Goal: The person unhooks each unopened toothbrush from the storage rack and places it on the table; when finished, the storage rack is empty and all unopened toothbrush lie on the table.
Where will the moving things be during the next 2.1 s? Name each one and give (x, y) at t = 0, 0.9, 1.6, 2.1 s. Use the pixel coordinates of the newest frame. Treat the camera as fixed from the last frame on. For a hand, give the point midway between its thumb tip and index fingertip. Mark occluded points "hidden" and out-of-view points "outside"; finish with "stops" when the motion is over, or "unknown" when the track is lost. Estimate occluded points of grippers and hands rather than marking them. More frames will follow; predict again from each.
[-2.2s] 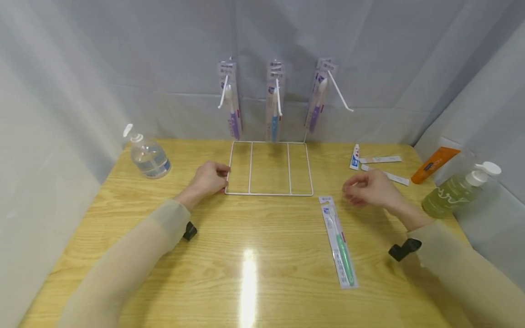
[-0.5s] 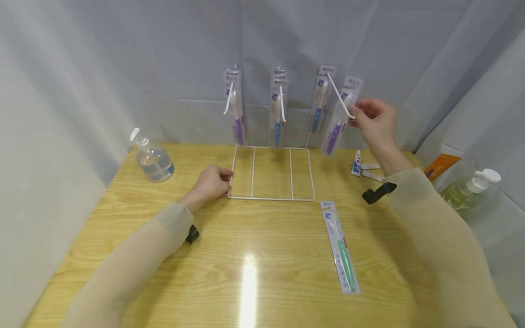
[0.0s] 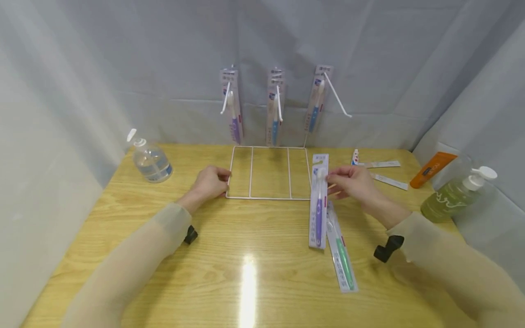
packaged purple toothbrush: (318, 201) (312, 246) stops
right hand: (317, 178) (306, 217) (317, 151) (316, 101)

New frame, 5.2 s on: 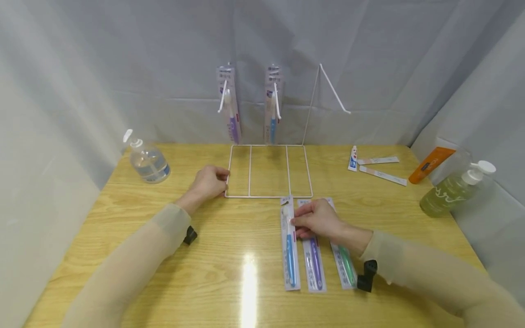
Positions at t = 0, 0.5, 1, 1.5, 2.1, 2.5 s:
left hand: (222, 179) (221, 180) (222, 180) (224, 177) (254, 128) (262, 112)
right hand: (285, 217) (285, 221) (290, 219) (303, 176) stops

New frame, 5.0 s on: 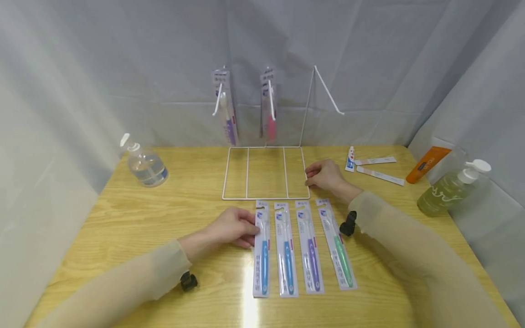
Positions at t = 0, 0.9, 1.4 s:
left hand: (253, 228) (256, 133) (260, 109)

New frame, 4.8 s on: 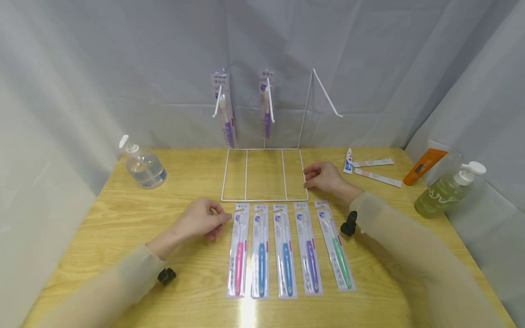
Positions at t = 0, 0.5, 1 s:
left hand: (223, 216) (249, 144) (257, 108)

